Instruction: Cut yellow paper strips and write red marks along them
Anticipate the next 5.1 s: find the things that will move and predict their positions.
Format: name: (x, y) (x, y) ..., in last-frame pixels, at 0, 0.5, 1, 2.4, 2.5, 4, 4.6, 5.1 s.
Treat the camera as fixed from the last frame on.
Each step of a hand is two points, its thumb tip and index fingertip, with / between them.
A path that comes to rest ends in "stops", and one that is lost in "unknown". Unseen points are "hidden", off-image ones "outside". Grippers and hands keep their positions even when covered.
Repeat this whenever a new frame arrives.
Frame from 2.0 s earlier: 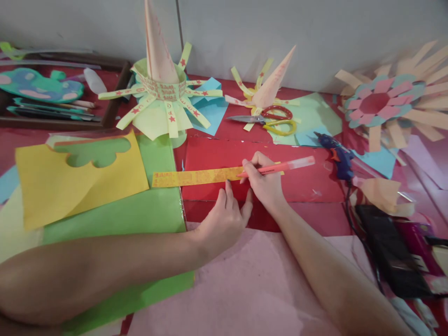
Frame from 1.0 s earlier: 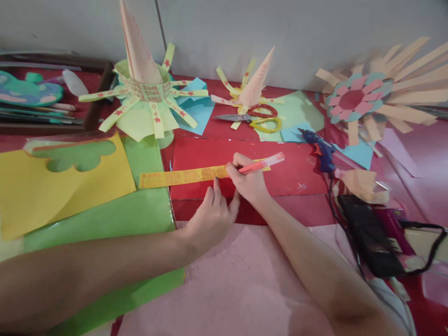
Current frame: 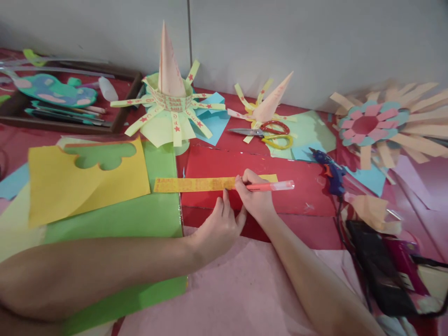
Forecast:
red pen: (265, 187) (276, 182) (273, 181) (277, 188) stops
right hand: (237, 176)/(250, 189) (252, 165)/(247, 175) (243, 169)/(245, 179) (245, 175)/(254, 193) (246, 175)/(254, 193) (246, 173)/(255, 190) (246, 177)/(257, 192) (248, 173)/(256, 189)

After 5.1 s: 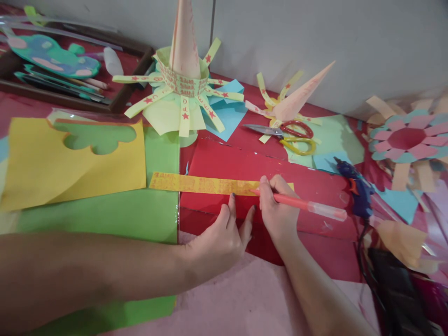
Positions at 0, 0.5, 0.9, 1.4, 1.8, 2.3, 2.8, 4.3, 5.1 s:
red pen: (299, 203) (301, 203) (301, 200) (300, 200) (300, 204) (296, 203) (317, 214) (316, 203) (299, 195)
yellow paper strip with red marks: (222, 186) (222, 186) (222, 186) (221, 186) (222, 186) (222, 186) (222, 186) (218, 187) (212, 188)
left hand: (240, 234)/(251, 210) (240, 234)/(253, 209) (242, 235)/(253, 209) (240, 235)/(252, 209) (239, 233)/(252, 209) (239, 235)/(251, 211) (242, 234)/(252, 208) (253, 241)/(259, 209) (244, 235)/(255, 212)
right hand: (263, 178)/(270, 199) (265, 181)/(272, 201) (263, 183)/(276, 201) (260, 181)/(271, 201) (264, 184)/(275, 202) (264, 189)/(276, 203) (278, 180)/(282, 204) (289, 172)/(279, 184) (261, 173)/(269, 192)

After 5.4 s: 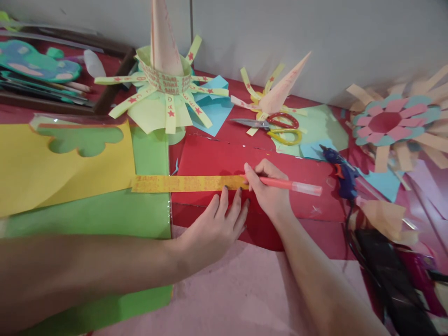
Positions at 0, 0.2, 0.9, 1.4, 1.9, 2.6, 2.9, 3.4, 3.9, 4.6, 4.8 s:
red pen: (283, 184) (284, 181) (285, 182) (286, 182) (287, 181) (287, 181) (288, 181) (291, 181) stops
right hand: (246, 166)/(257, 183) (248, 166)/(257, 184) (249, 166)/(258, 184) (251, 165)/(259, 183) (251, 165)/(260, 183) (252, 165)/(261, 182) (253, 166)/(261, 184) (255, 167)/(265, 182) (257, 166)/(266, 181) (258, 167)/(267, 181) (259, 169)/(267, 183)

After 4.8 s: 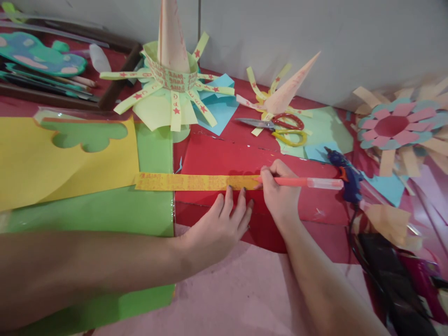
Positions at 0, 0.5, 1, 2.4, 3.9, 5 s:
right hand: (263, 169)/(272, 184) (267, 158)/(268, 161) (264, 162)/(273, 180) (262, 169)/(272, 181) (255, 167)/(266, 184) (252, 170)/(263, 185)

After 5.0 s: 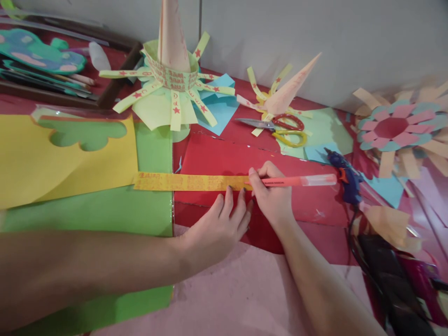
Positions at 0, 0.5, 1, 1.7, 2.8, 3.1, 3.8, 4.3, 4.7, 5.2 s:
red pen: (291, 181) (286, 185) (292, 175) (290, 181) (309, 176) (297, 184) (298, 180) (301, 181) (296, 184) (298, 181)
right hand: (252, 170)/(263, 186) (250, 173)/(261, 187) (255, 171)/(265, 184) (257, 170)/(266, 184) (274, 159)/(274, 174) (261, 162)/(265, 171) (257, 170)/(271, 187) stops

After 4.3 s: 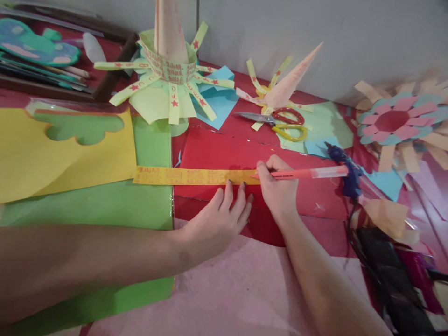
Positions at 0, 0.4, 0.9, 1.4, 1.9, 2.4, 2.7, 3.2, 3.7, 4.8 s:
red pen: (300, 174) (295, 177) (297, 174) (298, 173) (303, 173) (302, 171) (303, 173) (306, 168) (300, 165) (288, 181)
right hand: (260, 163)/(272, 178) (260, 164)/(271, 179) (260, 165)/(271, 179) (261, 167)/(272, 180) (262, 160)/(273, 177) (264, 164)/(275, 178) (264, 163)/(276, 177) (266, 163)/(277, 177) (267, 166)/(278, 179) (247, 164)/(260, 183)

